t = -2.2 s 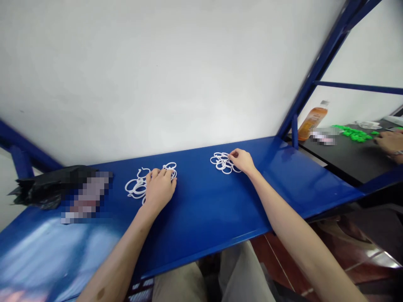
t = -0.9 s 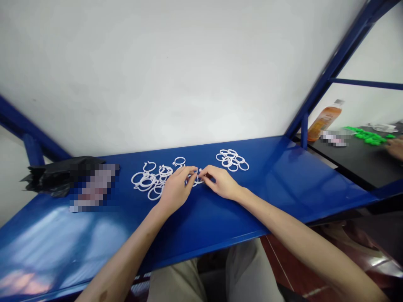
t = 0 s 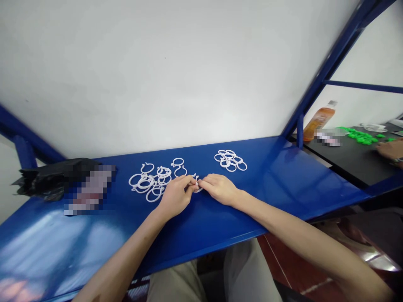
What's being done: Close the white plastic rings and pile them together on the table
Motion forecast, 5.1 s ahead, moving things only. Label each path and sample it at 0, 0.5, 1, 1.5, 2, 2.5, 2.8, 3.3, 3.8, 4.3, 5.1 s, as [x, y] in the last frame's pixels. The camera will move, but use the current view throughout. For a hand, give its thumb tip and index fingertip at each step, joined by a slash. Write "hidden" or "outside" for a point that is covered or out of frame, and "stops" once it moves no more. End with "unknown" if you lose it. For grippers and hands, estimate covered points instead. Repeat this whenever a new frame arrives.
white plastic ring: [197, 185] [229, 157] [241, 158] hidden hidden hidden hidden hidden hidden hidden hidden
white plastic ring: [190, 181] [190, 181] [192, 187] [196, 181] [199, 182] [223, 157] [240, 152] hidden hidden hidden hidden
white plastic ring: [180, 172] [180, 172] [180, 172] [180, 172] [180, 172] [181, 174] [181, 175] [181, 177] [192, 179] [199, 180] [201, 186]
white plastic ring: [178, 162] [178, 162] [178, 162] [178, 162] [178, 162] [178, 162] [179, 165] [177, 169] hidden hidden [183, 178]
left hand: [194, 185]/[196, 188] [192, 178]/[193, 171] [191, 182]/[189, 184] [190, 177]/[191, 179] [195, 181]/[196, 182] [189, 171]/[189, 165] [180, 170]/[182, 166] [175, 172]/[179, 171] [195, 179]/[196, 170] [196, 178]/[196, 178] [198, 183]/[197, 188]
right hand: [201, 185]/[201, 188] [228, 155]/[226, 155] [246, 154]/[242, 153] [234, 151]/[230, 152] [202, 181]/[198, 182] [224, 154]/[218, 153] [242, 151]/[240, 150] [242, 149]/[240, 148] [199, 184]/[194, 182] [204, 178]/[202, 178] [201, 183]/[200, 187]

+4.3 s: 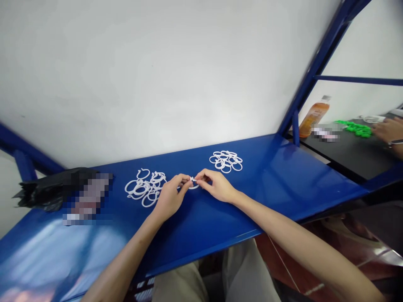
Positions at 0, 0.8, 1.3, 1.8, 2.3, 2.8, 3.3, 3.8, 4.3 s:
white plastic ring: [193, 183] [194, 190] [234, 160] hidden hidden hidden hidden hidden hidden
white plastic ring: hidden [177, 182] [179, 180] [179, 175] [193, 177] [194, 186] [204, 177] [230, 162] hidden
left hand: [190, 181]/[191, 181] [193, 186]/[192, 191] [182, 184]/[185, 179] [179, 178]/[179, 180] [190, 181]/[191, 182] [192, 182]/[196, 178] [189, 180]/[190, 168] [171, 183]/[169, 177] [173, 180]/[176, 175]
right hand: [197, 181]/[196, 181] [195, 186]/[194, 190] [236, 158]/[234, 159] [234, 159]/[233, 160] [199, 182]/[197, 175] [197, 184]/[197, 187] [208, 171]/[208, 173] [231, 162]/[232, 163] [234, 159]/[234, 161]

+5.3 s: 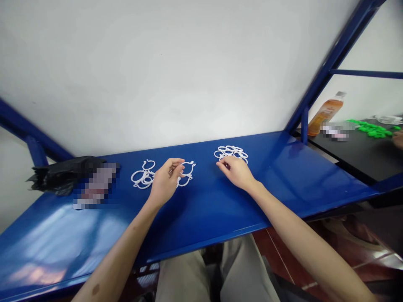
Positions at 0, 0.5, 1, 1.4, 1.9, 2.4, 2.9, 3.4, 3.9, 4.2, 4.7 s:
white plastic ring: [187, 169] [200, 175] [199, 182] [210, 172] [241, 160] hidden hidden hidden hidden hidden hidden
white plastic ring: hidden hidden hidden hidden hidden hidden [195, 178] [200, 179] [206, 178] [211, 173] [205, 185]
white plastic ring: [183, 180] hidden hidden hidden [187, 179] [188, 179] [194, 182] [198, 183] [202, 182] [196, 183] [195, 183]
left hand: [183, 165]/[183, 162] [199, 176]/[199, 170] [197, 178]/[200, 181] [197, 175]/[196, 170] [190, 177]/[187, 177] [192, 178]/[192, 177] [198, 178]/[197, 173] [200, 178]/[201, 174] [203, 186]/[204, 180] [196, 179]/[196, 180] [200, 179]/[200, 183]
right hand: [219, 163]/[220, 167] [205, 174]/[205, 177] [203, 182]/[202, 185] [214, 167]/[208, 166] [242, 158]/[240, 159] [241, 154]/[239, 156] [203, 183]/[202, 175] [205, 179]/[204, 177] [208, 173]/[207, 173] [213, 168]/[211, 168] [205, 180]/[206, 183]

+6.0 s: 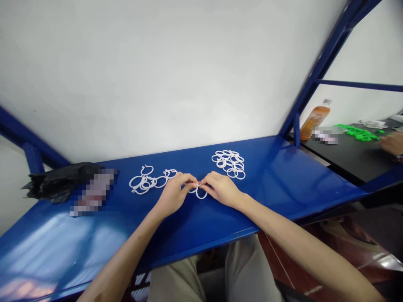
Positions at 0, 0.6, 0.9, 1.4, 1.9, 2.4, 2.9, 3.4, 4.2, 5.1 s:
white plastic ring: [201, 191] [230, 169] [226, 169] [223, 173] hidden hidden hidden hidden hidden hidden
white plastic ring: [191, 188] [191, 188] [191, 188] [193, 186] [196, 180] [199, 183] [200, 186] [195, 184] [225, 158] hidden
white plastic ring: [173, 174] [173, 174] [173, 174] [173, 174] [173, 174] [173, 174] [173, 174] [173, 174] [180, 170] [196, 181]
white plastic ring: [169, 174] [169, 174] [169, 174] [169, 174] [169, 174] [169, 174] [169, 174] [169, 174] [177, 170] [193, 182]
left hand: [194, 183]/[197, 185] [197, 188]/[197, 184] [197, 188]/[197, 185] [197, 189]/[197, 188] [190, 177]/[192, 177] [196, 180]/[197, 181] [198, 183]/[200, 185] [194, 178]/[195, 173] [178, 175]/[178, 176] [194, 185]/[196, 176]
right hand: [200, 187]/[201, 187] [229, 163]/[231, 165] [230, 166]/[232, 169] [228, 166]/[231, 171] [205, 182]/[206, 178] [200, 182]/[203, 184] [201, 185]/[204, 187] [201, 183]/[202, 182] [223, 157]/[223, 158] [204, 181]/[195, 181]

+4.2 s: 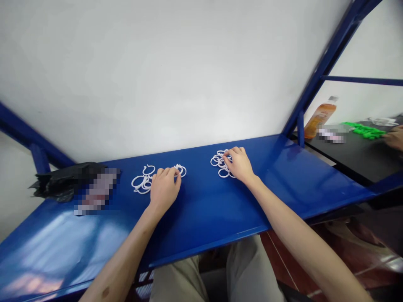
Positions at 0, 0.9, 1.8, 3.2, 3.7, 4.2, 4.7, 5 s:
white plastic ring: [181, 170] [197, 181] [197, 181] [200, 194] [205, 177] [225, 160] hidden hidden
white plastic ring: [178, 169] [194, 182] hidden [193, 191] [193, 191] [194, 189] [196, 190] [194, 182]
left hand: [179, 175]/[179, 176] [195, 185]/[197, 176] [177, 182]/[193, 171] [193, 185]/[196, 187] [194, 179]/[195, 175] [195, 186]/[199, 182] [194, 184]/[193, 187] [190, 178]/[190, 180]
right hand: [224, 156]/[224, 157] [205, 181]/[197, 180] [202, 182]/[197, 179] [198, 192]/[199, 193] [207, 172]/[205, 173] [225, 161]/[225, 162] [223, 159]/[224, 162] [202, 180]/[203, 177]

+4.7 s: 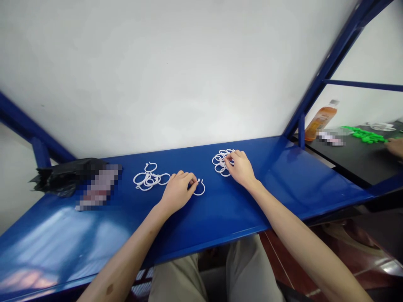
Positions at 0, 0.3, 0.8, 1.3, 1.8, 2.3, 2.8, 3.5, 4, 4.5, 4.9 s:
white plastic ring: [198, 188] [197, 180] [199, 183] [198, 187] [237, 157] hidden hidden hidden hidden hidden hidden
white plastic ring: hidden hidden hidden hidden hidden [182, 177] [180, 173] [196, 183] [201, 178] stops
white plastic ring: hidden hidden hidden hidden hidden hidden hidden [194, 179] [184, 178] hidden hidden
left hand: [196, 182]/[195, 185] [193, 176]/[192, 178] [194, 180]/[196, 182] [196, 180]/[200, 173] [172, 176]/[175, 169] [184, 179]/[186, 174] [181, 175]/[184, 170] [193, 175]/[194, 172] [180, 171]/[182, 170] [197, 182]/[199, 176] [196, 178]/[197, 178]
right hand: [226, 158]/[226, 161] [204, 179]/[205, 175] [203, 183]/[201, 184] [203, 182]/[200, 181] [236, 153]/[235, 150] [237, 157]/[237, 157] [238, 153]/[238, 157] [202, 186]/[199, 179] [205, 181]/[202, 178] [208, 176]/[205, 171] [201, 188]/[199, 169]

